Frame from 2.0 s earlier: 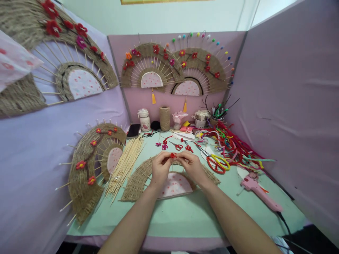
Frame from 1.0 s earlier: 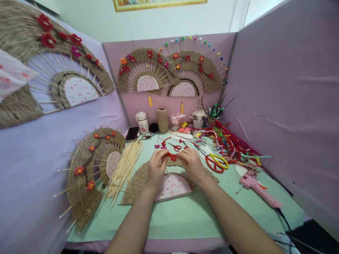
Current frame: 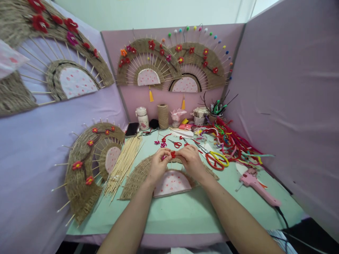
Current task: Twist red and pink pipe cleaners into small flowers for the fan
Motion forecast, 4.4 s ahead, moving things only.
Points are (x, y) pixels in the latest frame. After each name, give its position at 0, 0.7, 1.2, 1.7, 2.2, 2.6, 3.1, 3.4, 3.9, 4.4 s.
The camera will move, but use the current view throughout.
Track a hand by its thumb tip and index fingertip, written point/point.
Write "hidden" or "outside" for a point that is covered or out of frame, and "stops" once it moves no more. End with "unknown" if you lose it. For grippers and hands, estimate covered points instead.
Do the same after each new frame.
left hand: (171, 156)/(171, 158) (173, 156)/(174, 154) stops

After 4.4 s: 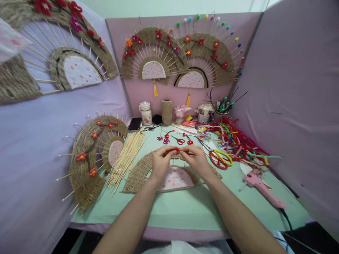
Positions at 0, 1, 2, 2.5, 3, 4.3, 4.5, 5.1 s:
red pipe cleaner: (177, 151) (178, 149) (174, 148) (176, 149) (175, 149) (175, 149) (175, 150) (172, 147)

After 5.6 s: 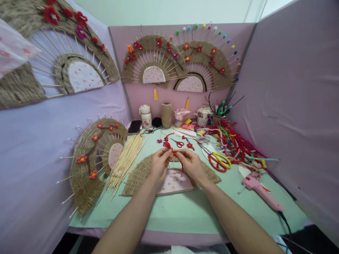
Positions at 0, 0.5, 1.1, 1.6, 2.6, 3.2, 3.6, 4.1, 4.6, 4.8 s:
red pipe cleaner: (171, 149) (170, 148) (173, 152) (175, 153) (176, 155) (176, 154) (177, 155) (178, 157) (180, 160) (178, 157)
left hand: (172, 150)/(170, 148) (168, 151)/(168, 151) (171, 153)/(173, 151) (174, 154)/(176, 153) (177, 156)/(174, 155) (177, 154)/(174, 152) (178, 156)/(176, 154) (180, 158)/(178, 156) (181, 161)/(180, 160) (178, 158)/(178, 156)
right hand: (178, 153)/(175, 153) (181, 150)/(180, 152) (180, 154)/(181, 149) (181, 153)/(179, 153) (180, 153)/(181, 155) (181, 152)/(181, 153) (183, 153)/(181, 154) (183, 154)/(181, 158) (183, 157)/(185, 162) (183, 154)/(183, 158)

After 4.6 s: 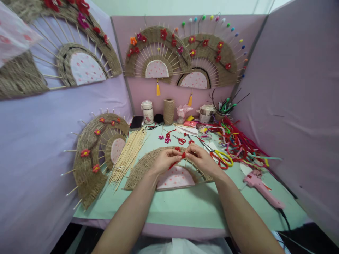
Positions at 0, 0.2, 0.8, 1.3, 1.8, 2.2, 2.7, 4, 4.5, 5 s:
left hand: (183, 157)/(182, 156) (181, 155)/(180, 152) (182, 151)/(181, 148) (182, 153)/(181, 150) (183, 156)/(182, 153) (184, 160)/(182, 157) (183, 160)/(182, 156) (180, 151)/(180, 148) (182, 150)/(182, 149) (180, 150)/(179, 148)
right hand: (186, 154)/(188, 158) (186, 150)/(186, 154) (186, 149)/(183, 149) (190, 149)/(186, 148) (188, 152)/(185, 153) (187, 156)/(185, 157) (187, 158)/(186, 161) (186, 152)/(183, 148) stops

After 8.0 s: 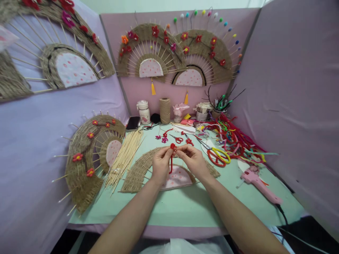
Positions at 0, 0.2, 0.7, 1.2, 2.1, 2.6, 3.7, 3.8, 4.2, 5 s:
red pipe cleaner: (173, 150) (174, 151) (174, 153) (178, 152) (177, 154) (177, 152) (179, 152) stops
left hand: (172, 149)/(175, 150) (174, 150)/(175, 148) (174, 152)/(174, 154) (179, 153)/(178, 153) (179, 154)/(181, 154) (178, 152)/(178, 151) (178, 152)/(180, 151) (178, 152)/(181, 152) (178, 152)/(179, 152) (180, 155)/(182, 154)

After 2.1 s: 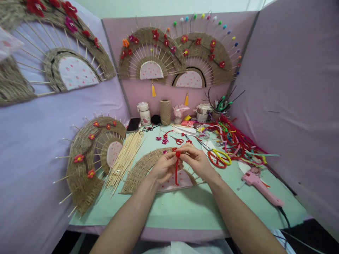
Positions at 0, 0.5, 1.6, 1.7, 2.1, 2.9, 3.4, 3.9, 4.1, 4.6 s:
right hand: (181, 155)/(176, 153) (183, 152)/(181, 152) (184, 151)/(183, 153) (183, 151)/(183, 153) (179, 156)/(179, 150) (182, 158)/(179, 153) (181, 153)/(178, 149) (183, 150)/(181, 149) stops

